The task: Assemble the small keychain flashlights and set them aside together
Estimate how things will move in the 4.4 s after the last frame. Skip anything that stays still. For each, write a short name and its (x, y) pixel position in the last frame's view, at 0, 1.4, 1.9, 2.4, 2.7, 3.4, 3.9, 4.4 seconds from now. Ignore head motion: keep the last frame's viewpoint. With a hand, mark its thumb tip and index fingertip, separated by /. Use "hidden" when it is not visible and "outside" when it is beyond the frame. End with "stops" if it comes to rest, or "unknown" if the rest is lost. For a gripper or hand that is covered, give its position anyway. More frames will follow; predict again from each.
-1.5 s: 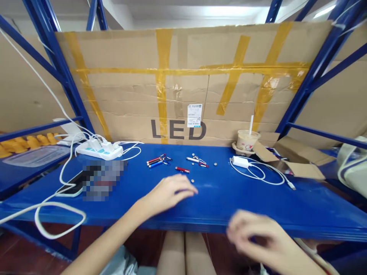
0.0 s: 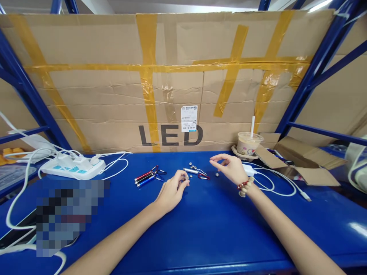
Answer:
red keychain flashlight body: (183, 180) (185, 182) (188, 185) (185, 185) (187, 187) (184, 182) stops
silver button battery: (217, 174) (190, 178) hidden hidden hidden hidden hidden hidden
left hand: (187, 180)/(187, 179) (188, 182)/(189, 183) (188, 184)/(194, 183) (188, 184)/(189, 187) (188, 186)/(187, 191) (186, 180)/(190, 179) (188, 187)/(187, 191) (188, 184)/(191, 184)
right hand: (210, 162)/(210, 161) (192, 180)/(190, 177) (191, 186)/(195, 182) (190, 188)/(194, 188) (189, 190)/(195, 190) (191, 182)/(191, 181) (191, 186)/(196, 189) (189, 185)/(197, 188)

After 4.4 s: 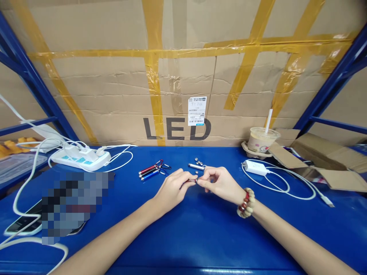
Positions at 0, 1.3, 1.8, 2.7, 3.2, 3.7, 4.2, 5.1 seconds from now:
left hand: (194, 181)/(198, 181) (193, 178)/(197, 181) (193, 183)/(192, 188) (192, 177)/(196, 176) (194, 182)/(198, 188) (195, 186)/(198, 189) (194, 184)/(190, 188) (199, 188)/(204, 180)
right hand: (195, 183)/(204, 186) (202, 177)/(199, 180) (197, 183)/(204, 188) (197, 177)/(199, 174) (201, 182)/(199, 183) (197, 184)/(199, 185) (195, 182)/(200, 185) (199, 186)/(203, 186)

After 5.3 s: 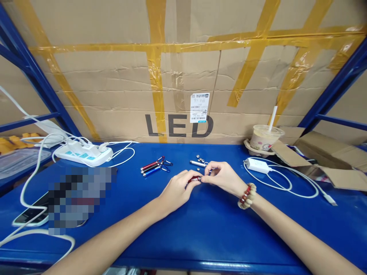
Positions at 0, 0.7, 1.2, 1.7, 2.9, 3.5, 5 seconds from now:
left hand: (198, 180)/(203, 178) (197, 179)/(201, 184) (196, 183)/(200, 186) (195, 179)/(200, 178) (196, 182)/(196, 185) (195, 178)/(198, 179) (199, 183)/(204, 183)
right hand: (199, 179)/(204, 177) (204, 177)/(202, 181) (201, 181)/(204, 185) (196, 179)/(206, 181) (201, 181)/(205, 186) (199, 178)/(205, 182) (200, 182)/(205, 180)

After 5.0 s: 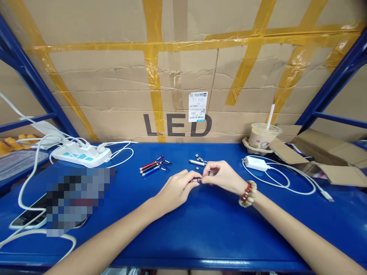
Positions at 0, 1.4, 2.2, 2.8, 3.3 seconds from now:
red keychain flashlight body: (195, 180) (193, 180) (191, 177) (192, 178) (190, 175)
left hand: (198, 182)/(203, 182) (195, 181)/(199, 182) (194, 178)/(198, 175) (194, 179)/(196, 179) (196, 176)/(198, 177)
right hand: (199, 181)/(204, 179) (197, 180)/(204, 184) (194, 179)/(201, 180) (206, 167)/(208, 168) (213, 174)/(211, 176)

